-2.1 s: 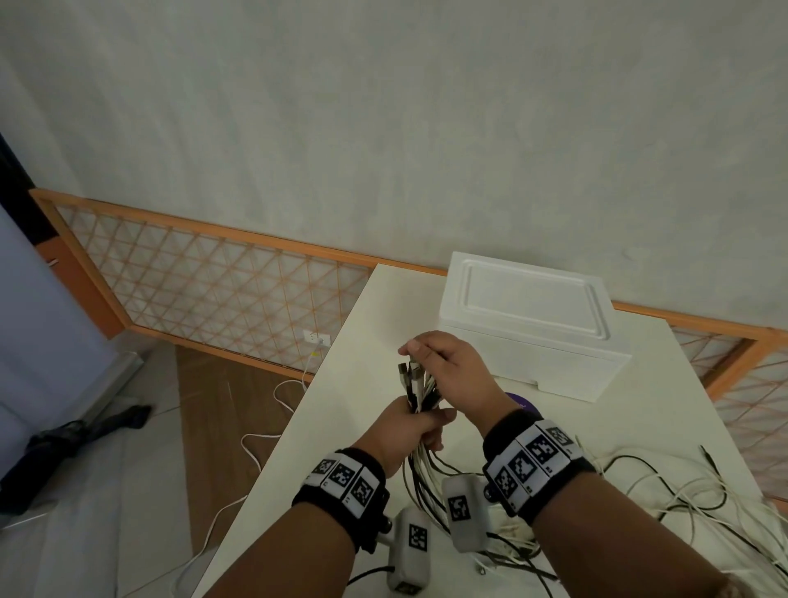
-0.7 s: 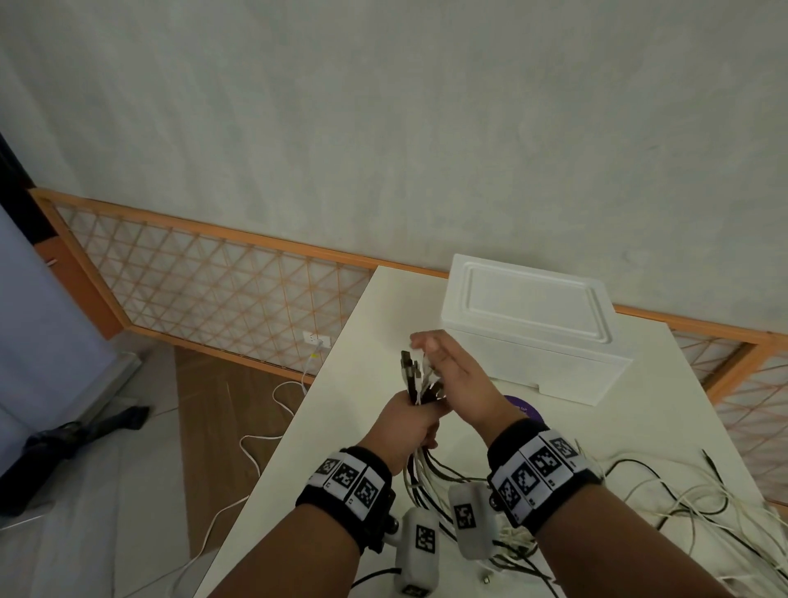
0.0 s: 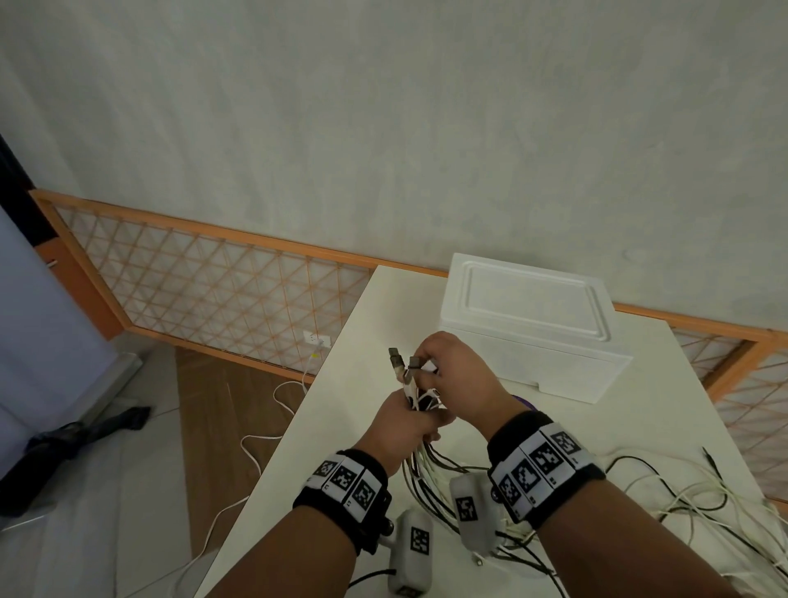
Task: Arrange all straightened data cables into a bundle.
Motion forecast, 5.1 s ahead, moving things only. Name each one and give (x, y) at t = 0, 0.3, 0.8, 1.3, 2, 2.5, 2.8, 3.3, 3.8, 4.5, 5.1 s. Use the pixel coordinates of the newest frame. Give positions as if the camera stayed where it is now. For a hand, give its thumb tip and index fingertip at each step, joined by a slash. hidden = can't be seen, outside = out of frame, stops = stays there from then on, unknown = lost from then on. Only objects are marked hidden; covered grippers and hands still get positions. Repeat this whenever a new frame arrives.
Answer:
bundle of black and white data cables: (420, 401) (419, 396) (425, 406) (412, 419) (417, 419) (429, 450) (425, 469) (429, 463) (427, 406) (448, 402) (452, 456)
left hand: (452, 417)/(446, 411) (448, 415)/(434, 417) (459, 440)/(428, 425) (432, 406)/(425, 400) (434, 399)/(444, 412) (452, 412)/(457, 423) (451, 422)/(451, 432) (455, 426)/(457, 427) (461, 430)/(457, 425) (469, 418)/(475, 408) (464, 403)/(475, 414)
right hand: (409, 369)/(413, 367) (424, 347)/(417, 340) (408, 335)/(404, 350) (408, 383)/(407, 366) (406, 381)/(405, 342) (381, 397)/(370, 365) (386, 380)/(384, 373) (391, 372)/(400, 395) (418, 355)/(397, 353) (447, 360)/(423, 355) (433, 391)/(411, 375)

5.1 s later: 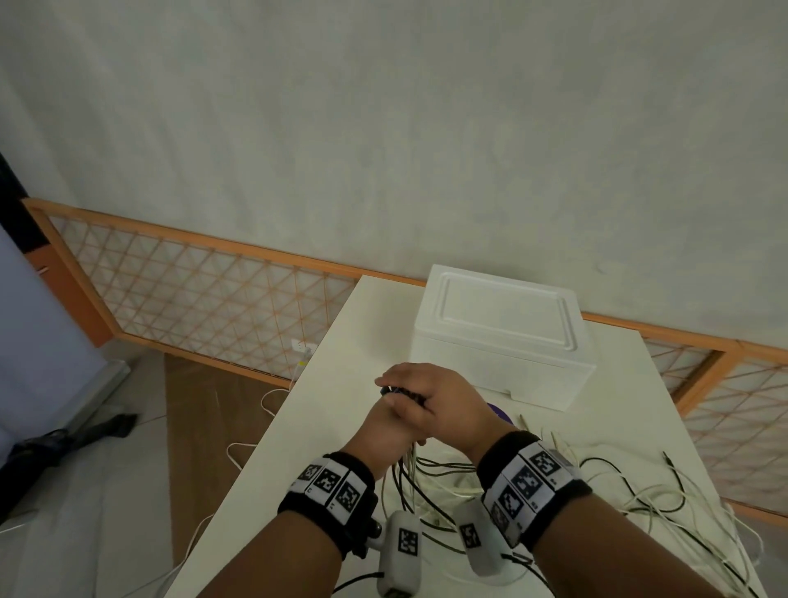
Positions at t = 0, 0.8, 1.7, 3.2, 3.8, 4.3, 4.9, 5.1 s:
bundle of black and white data cables: (409, 459) (389, 404) (378, 398) (389, 455) (374, 390) (387, 452) (375, 410) (373, 408)
left hand: (426, 409)/(434, 419) (417, 414)/(416, 400) (404, 413)/(400, 398) (409, 402)/(414, 422) (411, 405)/(398, 412) (408, 418)/(407, 427) (380, 365)/(384, 388) (367, 354)/(392, 354)
right hand: (390, 397)/(373, 381) (403, 344)/(394, 324) (366, 416)/(352, 368) (351, 388)/(343, 394) (390, 365)/(373, 350) (356, 384)/(343, 377) (366, 428)/(371, 423) (369, 418)/(365, 409)

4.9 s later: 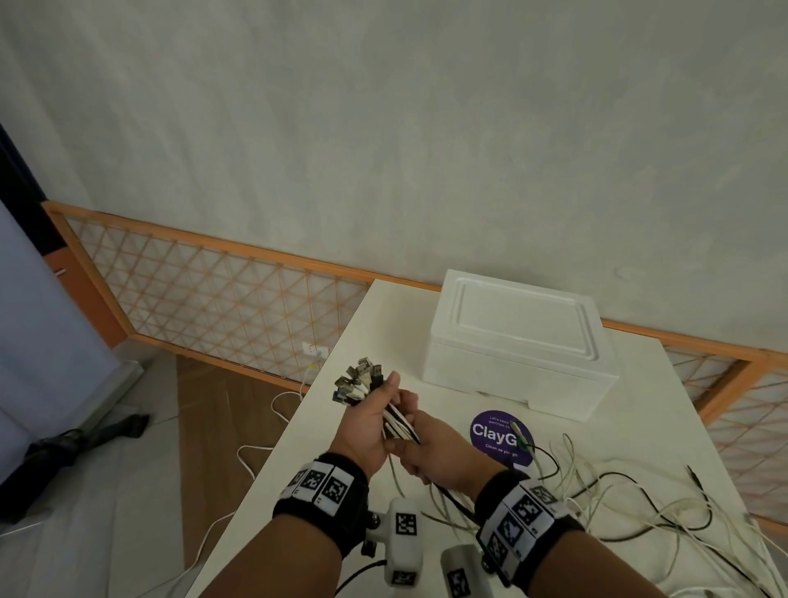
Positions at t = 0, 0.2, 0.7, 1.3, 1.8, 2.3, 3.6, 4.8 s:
bundle of black and white data cables: (394, 422) (392, 419) (404, 424) (400, 442) (388, 417) (405, 437) (401, 422) (443, 422)
left hand: (399, 375)/(403, 399) (386, 364)/(411, 364) (407, 375)/(427, 384) (365, 358)/(370, 374) (388, 369)/(404, 382) (365, 358)/(366, 384) (383, 390)/(379, 389) (460, 477)/(459, 471)
right hand: (385, 440)/(389, 435) (388, 430)/(384, 420) (400, 439)/(391, 421) (473, 478)/(459, 431) (386, 425)/(383, 415) (429, 466)/(442, 470) (425, 447)/(444, 451) (476, 404)/(472, 405)

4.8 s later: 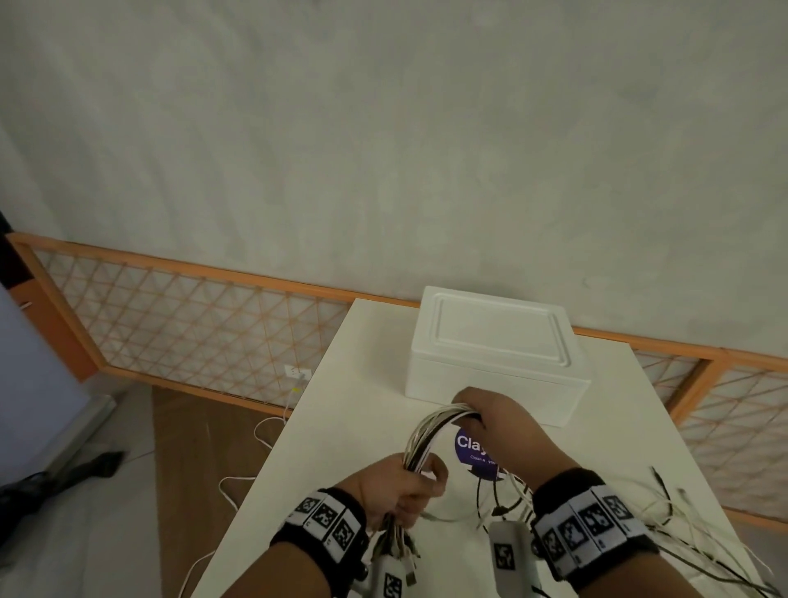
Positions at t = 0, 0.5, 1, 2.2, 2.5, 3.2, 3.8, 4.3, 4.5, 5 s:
bundle of black and white data cables: (425, 434) (421, 441) (417, 424) (397, 425) (406, 416) (401, 430) (386, 433) (315, 435) (341, 449) (367, 446)
left hand: (443, 488)/(442, 482) (449, 464)/(473, 439) (441, 430)/(455, 386) (403, 408)/(400, 363) (426, 418)/(434, 388) (399, 433)/(392, 430) (382, 437)/(377, 436) (314, 434)/(304, 436) (338, 451)/(329, 454) (359, 450)/(354, 452)
right hand: (456, 415)/(452, 416) (425, 453)/(415, 452) (431, 451)/(422, 430) (426, 466)/(427, 458) (433, 450)/(443, 455) (462, 459)/(456, 456) (420, 442)/(418, 406) (567, 510)/(560, 507) (493, 500)/(496, 447) (429, 479)/(434, 471)

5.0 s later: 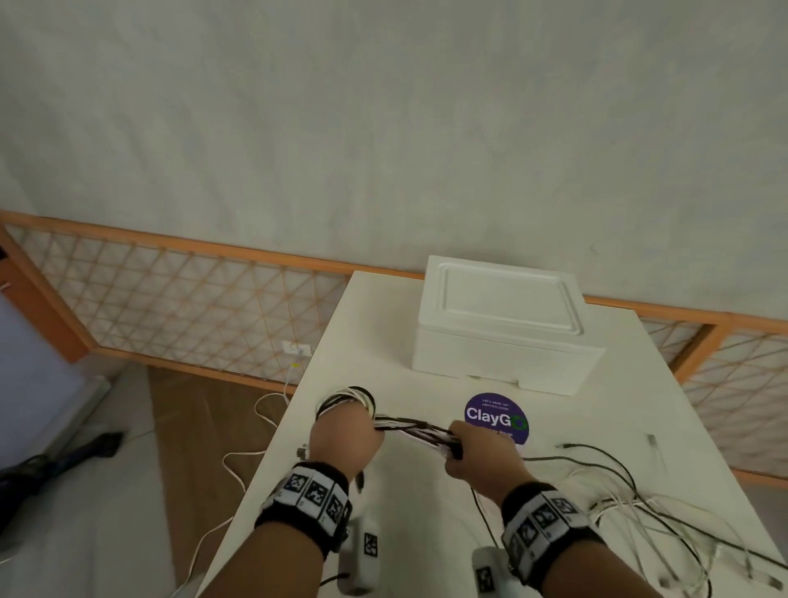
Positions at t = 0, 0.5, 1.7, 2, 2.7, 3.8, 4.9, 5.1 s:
bundle of black and white data cables: (379, 422) (365, 424) (406, 422) (407, 421) (407, 421) (409, 425) (417, 424) (428, 429)
left hand: (371, 426)/(366, 429) (375, 427)/(355, 435) (417, 437)/(420, 406) (411, 438)/(428, 403) (424, 436)/(417, 435) (436, 443)/(417, 447) (437, 440)/(435, 442) (449, 458)/(427, 445)
right hand: (445, 453)/(449, 446) (510, 482)/(507, 435) (433, 434)/(444, 431) (431, 445)/(440, 438) (433, 450)/(409, 404) (448, 427)/(447, 426) (457, 451)/(419, 413) (457, 409)/(446, 409)

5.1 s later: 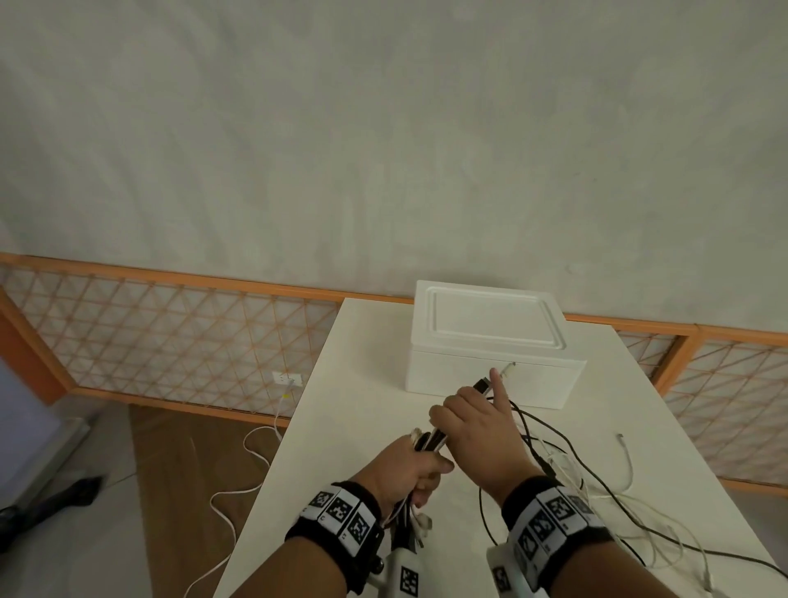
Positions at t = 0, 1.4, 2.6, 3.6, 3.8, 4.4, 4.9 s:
bundle of black and white data cables: (427, 443) (417, 415) (410, 420) (402, 433) (400, 433) (400, 429) (398, 436)
left hand: (449, 470)/(427, 458) (449, 415)/(423, 437) (434, 416)/(458, 407) (428, 403)/(438, 382) (418, 397)/(428, 375) (420, 393)/(428, 362) (412, 411)/(416, 375)
right hand: (454, 422)/(443, 422) (429, 384)/(415, 407) (422, 384)/(412, 405) (410, 440)/(401, 429) (409, 449)/(410, 448) (409, 455)/(410, 454) (432, 467)/(429, 461)

